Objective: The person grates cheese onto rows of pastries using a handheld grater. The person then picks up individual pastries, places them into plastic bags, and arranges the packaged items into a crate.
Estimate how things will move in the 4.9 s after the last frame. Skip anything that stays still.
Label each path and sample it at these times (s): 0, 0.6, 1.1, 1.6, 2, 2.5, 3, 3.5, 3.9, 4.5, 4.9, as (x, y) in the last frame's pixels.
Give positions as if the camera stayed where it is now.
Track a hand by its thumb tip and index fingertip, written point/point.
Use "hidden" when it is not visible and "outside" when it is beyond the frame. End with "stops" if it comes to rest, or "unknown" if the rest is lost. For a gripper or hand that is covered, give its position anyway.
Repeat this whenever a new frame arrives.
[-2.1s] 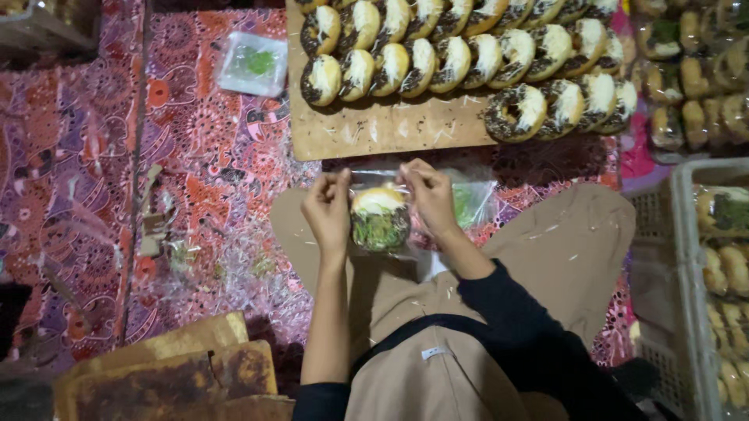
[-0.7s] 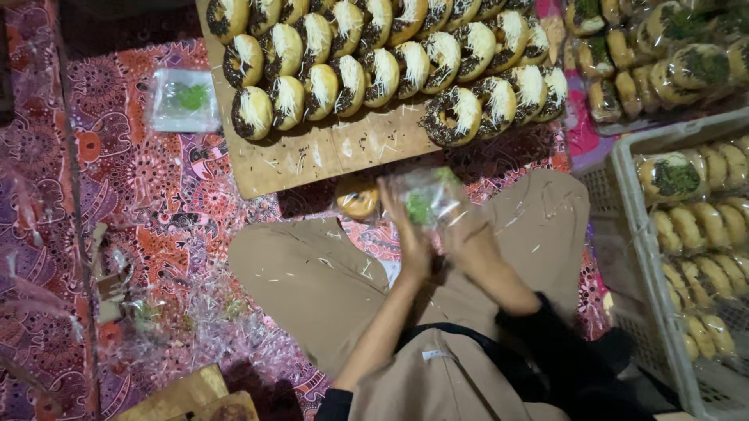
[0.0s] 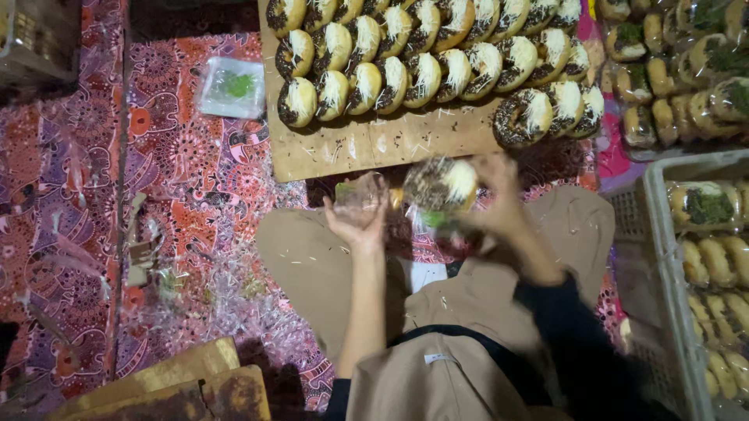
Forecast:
chocolate and cheese donut: (441, 185) (397, 189) (445, 216) (455, 237) (451, 242) (450, 246) (400, 273) (351, 238) (333, 243) (398, 188) (390, 194)
clear plastic bag with green print: (357, 201) (390, 192) (444, 220) (455, 244) (451, 252) (449, 252) (400, 269) (351, 235) (338, 245) (398, 190) (388, 195)
clear plastic bag with green print: hidden hidden hidden hidden hidden hidden hidden hidden hidden (442, 213) (477, 211)
left hand: (328, 198)/(347, 182) (403, 203)/(417, 160) (385, 221)/(386, 197) (444, 266)/(435, 249) (437, 268)/(431, 247) (430, 264)/(422, 255) (361, 236)/(366, 235) (314, 216)/(314, 219) (323, 247)/(318, 256) (410, 210)/(388, 188) (490, 246)/(476, 211)
right hand: (446, 217)/(464, 167) (407, 223)/(425, 177) (422, 218)/(441, 189) (485, 243)/(486, 212) (453, 266)/(446, 242) (450, 278)/(445, 258) (469, 234)/(461, 196) (376, 204)/(374, 201) (405, 225)/(403, 225) (458, 219)/(455, 216) (477, 247)/(482, 233)

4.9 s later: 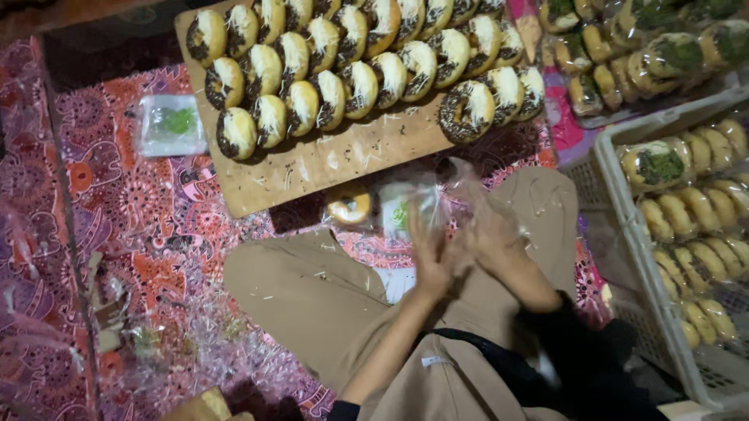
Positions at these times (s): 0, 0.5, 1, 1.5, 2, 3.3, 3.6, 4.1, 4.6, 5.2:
bagged donut with green print: hidden hidden hidden hidden hidden hidden hidden (356, 236) outside (738, 317)
chocolate and cheese donut: (349, 205) (349, 205) (349, 205) (349, 205) (349, 205) (349, 205) (424, 219) (585, 249) outside (745, 324)
chocolate and cheese donut: (467, 111) (476, 108) (374, 219) (359, 219) (425, 290) (309, 273) (351, 201) (358, 216) outside (708, 331)
clear plastic bag with green print: (349, 207) (349, 207) (349, 207) (349, 207) (349, 207) (349, 207) (429, 222) (591, 251) outside (740, 324)
clear plastic bag with green print: (442, 205) (340, 212) (365, 216) (362, 219) (426, 288) (312, 274) (352, 203) (357, 217) (742, 291) (702, 330)
left hand: (460, 240)/(440, 208) (302, 213)/(329, 199) (327, 223)/(345, 187) (363, 227)/(368, 195) (401, 287)/(396, 280) (289, 281)/(287, 290) (333, 205)/(320, 213) (350, 215)/(351, 207) (564, 283)/(553, 221) (378, 264)/(391, 256)
right hand: (450, 240)/(453, 224) (487, 136)/(476, 73) (383, 250)/(388, 199) (410, 231)/(407, 207) (429, 275)/(410, 259) (341, 269)/(341, 270) (361, 204)/(372, 210) (364, 226)/(376, 207) (737, 305)/outside outside

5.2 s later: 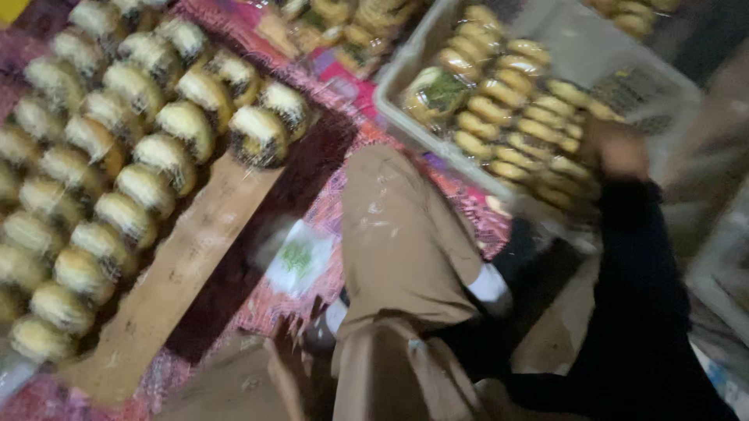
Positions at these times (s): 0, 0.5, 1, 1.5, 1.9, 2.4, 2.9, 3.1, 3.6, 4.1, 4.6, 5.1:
chocolate and cheese donut: (259, 137) (259, 137) (259, 137) (259, 137) (250, 167) (165, 338) (228, 382) (148, 402) outside (190, 377) (213, 292) (213, 292)
clear plastic bag with green print: hidden (288, 258) (244, 258) (220, 292) (178, 320) (134, 366) (204, 413) outside outside (191, 377) (214, 294) (214, 294)
left hand: (262, 339)/(281, 315) (258, 353)/(262, 338) (281, 259)/(280, 246) (187, 295)/(197, 285) (132, 353)/(156, 307) (144, 360)/(115, 328) (205, 365)/(187, 365) outside outside (167, 409)/(167, 416) (207, 315)/(198, 321) (236, 288)/(225, 284)
right hand: (569, 149)/(575, 113) (291, 231)/(291, 229) (297, 263)/(286, 256) (278, 264)/(237, 244) (266, 203)/(229, 154) (191, 349)/(162, 321) (190, 369)/(160, 359) (185, 415)/(147, 414) (240, 315)/(190, 292) (234, 333)/(241, 335) (279, 227)/(282, 218) (293, 223)/(294, 220)

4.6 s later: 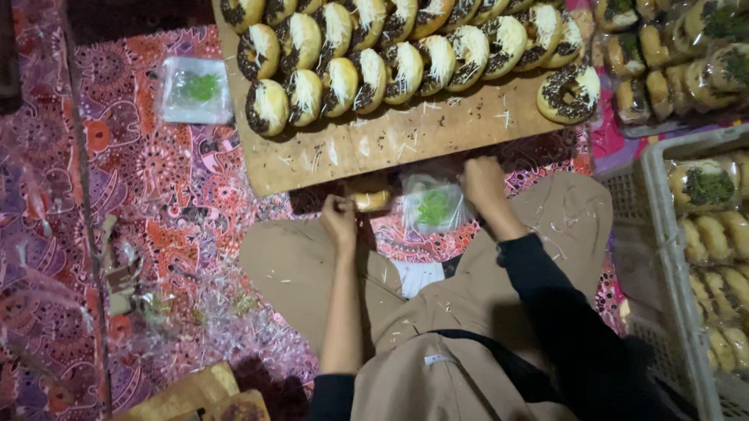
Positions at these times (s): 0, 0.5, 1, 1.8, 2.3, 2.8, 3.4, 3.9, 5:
chocolate and cheese donut: (569, 94) (569, 94) (569, 94) (569, 94) (569, 94) (574, 89) (451, 225) (428, 213) (394, 308)
clear plastic bag with green print: (434, 205) (433, 201) (438, 206) (492, 212) (365, 215) (379, 225) (424, 221) (427, 222) (395, 318)
left hand: (349, 203)/(340, 202) (414, 208)/(408, 197) (420, 226)/(415, 219) (474, 265)/(445, 223) (344, 194)/(348, 180) (356, 205)/(351, 188) (369, 216)/(392, 175) (404, 225)/(402, 189) (348, 263)/(353, 255)
right hand: (450, 184)/(457, 179) (454, 188)/(456, 186) (447, 186)/(450, 182) (473, 232)/(467, 204) (574, 200)/(538, 189) (578, 124)/(600, 52) (445, 261)/(472, 210) (447, 225)/(455, 213) (469, 248)/(449, 209)

